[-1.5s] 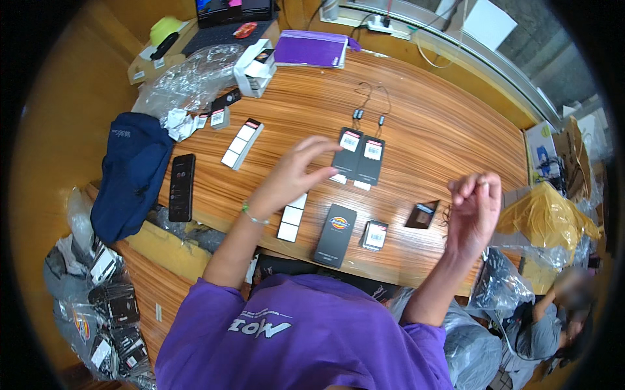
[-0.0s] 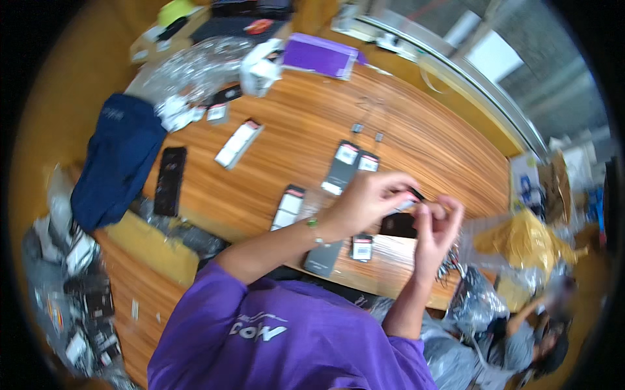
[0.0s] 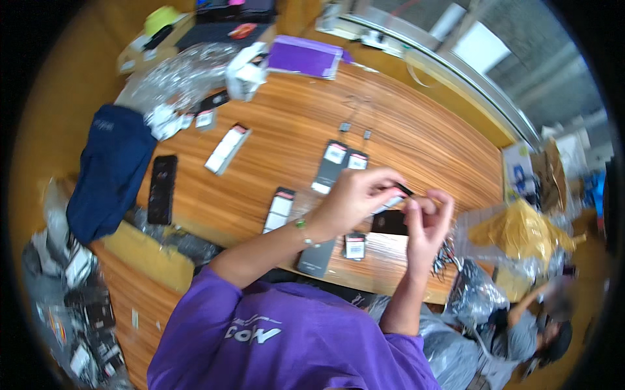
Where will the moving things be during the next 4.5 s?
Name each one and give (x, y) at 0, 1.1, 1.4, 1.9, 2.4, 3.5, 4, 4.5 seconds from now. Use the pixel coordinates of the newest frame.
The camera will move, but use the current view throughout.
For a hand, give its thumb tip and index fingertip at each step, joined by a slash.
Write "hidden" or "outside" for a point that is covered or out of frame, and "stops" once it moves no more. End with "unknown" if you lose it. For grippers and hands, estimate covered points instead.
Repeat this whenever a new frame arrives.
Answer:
black hang tag with cord: (390, 222) (396, 219) (397, 222) (410, 216) (390, 219) (403, 210) (405, 205) (399, 213)
long white label tag: (393, 198) (417, 199) (392, 168) hidden hidden hidden hidden hidden
left hand: (397, 194)/(401, 184) (406, 207)/(411, 200) (404, 209)/(414, 206) (393, 200)/(398, 198) (399, 201)/(402, 193) (403, 198)/(404, 187) (402, 196)/(406, 186) (398, 199)/(400, 195)
right hand: (412, 204)/(426, 194) (413, 203)/(424, 191) (423, 201)/(420, 196) (478, 198)/(472, 197) (461, 186)/(458, 185) (438, 199)/(448, 191) (418, 204)/(427, 199) (410, 206)/(419, 200)

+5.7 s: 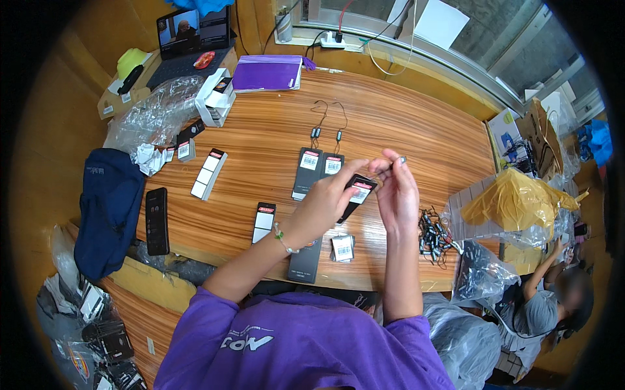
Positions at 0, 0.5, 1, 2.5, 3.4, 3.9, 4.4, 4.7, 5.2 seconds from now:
black hang tag with cord: (355, 198) (332, 172) (331, 176) (339, 172) stops
black logo hang tag: (306, 259) (306, 259) (306, 259) (301, 250) (330, 246) (360, 244) (386, 242) (377, 247) (365, 204)
small barcode tag: (343, 249) (343, 249) (343, 249) (352, 242) (328, 237) (361, 240) (392, 237) (383, 244) (367, 199)
black cord with plastic seal: hidden hidden hidden hidden hidden (460, 216) (404, 210) (399, 217) (394, 197)
left hand: (357, 189)/(362, 164) (335, 156)/(337, 146) (334, 163)/(332, 150) (305, 245)/(307, 226) (320, 236)/(317, 219) (354, 239)/(356, 227) (392, 234)/(396, 227) (383, 239)/(386, 231) (362, 199)/(363, 187)
right hand: (399, 157)/(384, 152) (387, 72)/(375, 74) (358, 76)/(348, 82) (352, 242)/(353, 236) (439, 228)/(442, 226) (463, 215)/(462, 216) (410, 209)/(412, 197) (428, 192)/(430, 186) (440, 189)/(440, 183)

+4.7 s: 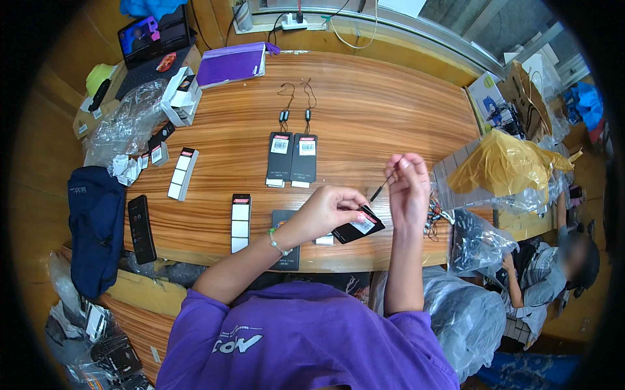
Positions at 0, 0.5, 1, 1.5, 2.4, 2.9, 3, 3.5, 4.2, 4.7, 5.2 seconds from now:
black logo hang tag: (357, 226) (337, 182) (334, 171) (334, 168) (336, 170) (347, 176) (350, 177) (348, 179) (380, 187) (350, 199) (344, 198)
small barcode tag: (363, 222) (339, 176) hidden hidden hidden hidden hidden hidden hidden hidden hidden
black cord with plastic seal: (378, 192) (368, 172) (354, 181) (339, 191) (345, 197) (349, 188) (350, 187) (353, 183) (379, 176) hidden hidden
long white label tag: (240, 222) (240, 222) (240, 222) (240, 222) (240, 222) (240, 222) (240, 222) (240, 222) (237, 224) (318, 175) (333, 167)
left hand: (364, 217)/(366, 209) (334, 177)/(334, 164) (330, 172)/(328, 163) (333, 175)/(331, 169) (337, 180)/(336, 172) (336, 187)/(337, 177) (335, 185)/(339, 177) (338, 187)/(347, 168) (241, 215)/(241, 188) (321, 165)/(319, 156) (330, 171)/(333, 160)
right hand: (406, 162)/(407, 156) (417, 158)/(417, 151) (345, 175)/(349, 177) (343, 172)/(343, 175) (346, 171)/(346, 173) (349, 176)/(355, 168) (346, 183)/(349, 176) (428, 151)/(422, 151) (417, 160)/(420, 156) (349, 170)/(356, 164) (347, 169)/(358, 160)

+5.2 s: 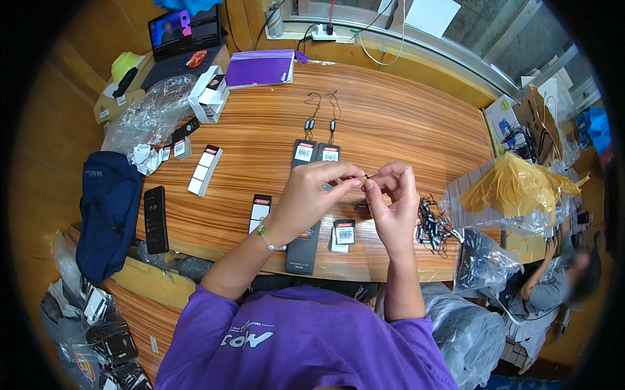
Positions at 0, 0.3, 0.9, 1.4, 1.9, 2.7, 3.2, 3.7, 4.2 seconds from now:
black logo hang tag: (363, 209) (367, 206) (364, 205) (355, 202) (370, 186) (360, 204) (356, 201) (341, 207) (347, 191)
black cord with plastic seal: hidden hidden hidden hidden (360, 190) (359, 177) (359, 184) (357, 191) (357, 158)
left hand: (355, 181)/(358, 171) (355, 186)/(358, 175) (358, 191)/(363, 181) (358, 188)/(366, 180) (368, 194)/(365, 179) (350, 174)/(354, 166) (352, 177)/(358, 171) (353, 182)/(359, 180) (356, 162)/(353, 137)
right hand: (370, 181)/(381, 173) (371, 181)/(381, 174) (374, 180)/(376, 169) (428, 162)/(421, 162) (432, 155)/(427, 152) (366, 183)/(374, 171) (366, 185)/(376, 175) (363, 190)/(375, 180) (368, 162)/(357, 166)

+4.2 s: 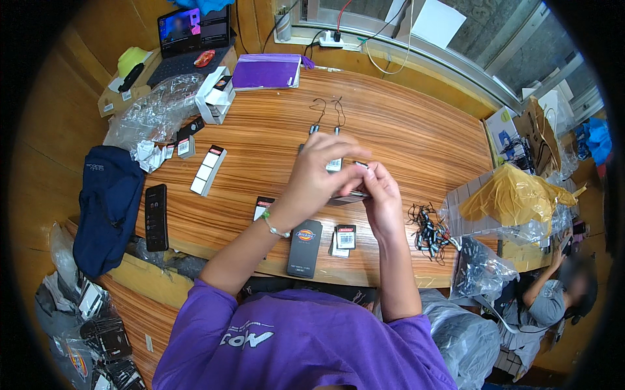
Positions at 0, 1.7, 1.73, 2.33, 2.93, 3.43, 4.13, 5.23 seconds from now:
black logo hang tag: (350, 197) (309, 175) (309, 175) (309, 165) stops
black cord with plastic seal: (361, 166) (314, 134) (315, 134) (314, 129) stops
black logo hang tag: (305, 248) (305, 248) (305, 248) (304, 247) (301, 246) (329, 244) (319, 245) (337, 254)
small barcode tag: (345, 237) (345, 237) (345, 237) (345, 237) (345, 235) (331, 236) (325, 234) (343, 247)
left hand: (361, 169)/(359, 145) (303, 159)/(298, 145) (302, 158)/(296, 144) (309, 246)/(303, 218) (301, 232)/(301, 217) (324, 234)/(326, 218) (311, 228)/(312, 217) (335, 242)/(338, 236)
right hand: (372, 170)/(361, 173) (323, 88)/(318, 92) (323, 90)/(319, 94) (351, 225)/(352, 212) (351, 234)/(353, 221) (350, 228)/(358, 208) (435, 216)/(438, 215) (439, 210)/(438, 205)

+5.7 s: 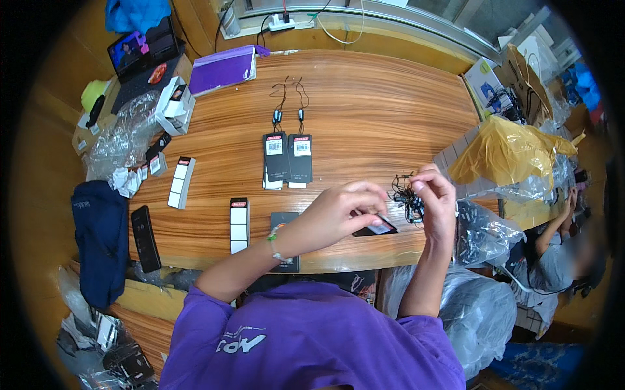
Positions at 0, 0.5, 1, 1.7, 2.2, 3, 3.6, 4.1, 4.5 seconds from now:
black logo hang tag: (374, 226) (372, 216) (352, 218) (336, 180) (330, 158) (332, 166) (343, 152) (337, 168) (338, 169)
small barcode tag: (379, 225) (382, 213) (364, 215) (342, 172) hidden hidden hidden hidden hidden
black cord with plastic seal: (409, 189) (388, 183) (374, 187) (360, 183) (350, 181) (346, 184) stops
left hand: (377, 223)/(380, 216) (380, 209)/(382, 202) (361, 211)/(365, 204) (337, 170)/(341, 159) (324, 158)/(323, 148) (332, 158)/(332, 152) (336, 167)/(337, 157) stops
right hand: (410, 186)/(411, 183) (405, 170)/(402, 167) (406, 174)/(396, 174) (396, 148)/(399, 133) (349, 159)/(352, 159) (345, 159)/(348, 159) (348, 158)/(348, 160) stops

